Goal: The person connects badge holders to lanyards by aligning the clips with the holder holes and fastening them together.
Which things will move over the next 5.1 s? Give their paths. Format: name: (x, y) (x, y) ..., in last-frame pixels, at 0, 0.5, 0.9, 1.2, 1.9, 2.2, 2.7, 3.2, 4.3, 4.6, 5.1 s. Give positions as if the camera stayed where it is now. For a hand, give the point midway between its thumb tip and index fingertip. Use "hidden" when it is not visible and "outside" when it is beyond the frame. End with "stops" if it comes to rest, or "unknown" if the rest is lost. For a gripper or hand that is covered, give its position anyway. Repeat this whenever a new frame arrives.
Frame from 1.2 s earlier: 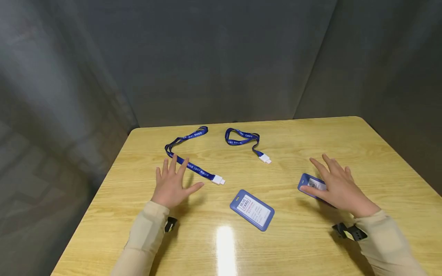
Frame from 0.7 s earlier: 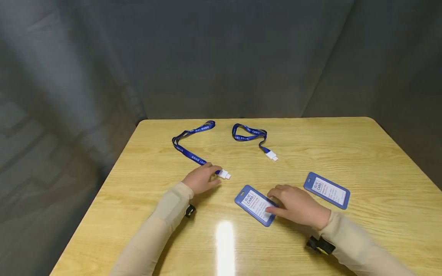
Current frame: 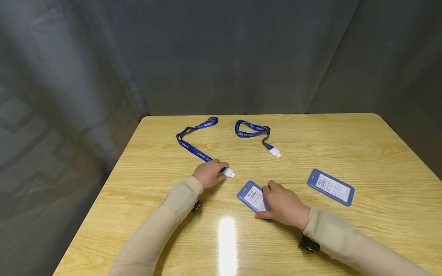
blue badge holder: (258, 200) (253, 194) stops
blue badge holder: (331, 187) (331, 187) (331, 187) (331, 187) (331, 187) (331, 187) (331, 187) (330, 187) (304, 172) stops
left hand: (229, 175) (233, 181) (233, 182) (233, 181) (236, 182) (236, 182) (268, 160) (274, 151) (276, 155) (277, 155) (281, 158)
right hand: (263, 205) (258, 198) (257, 197) (255, 196) (254, 195) (254, 194) (316, 175) (333, 190) (308, 176) stops

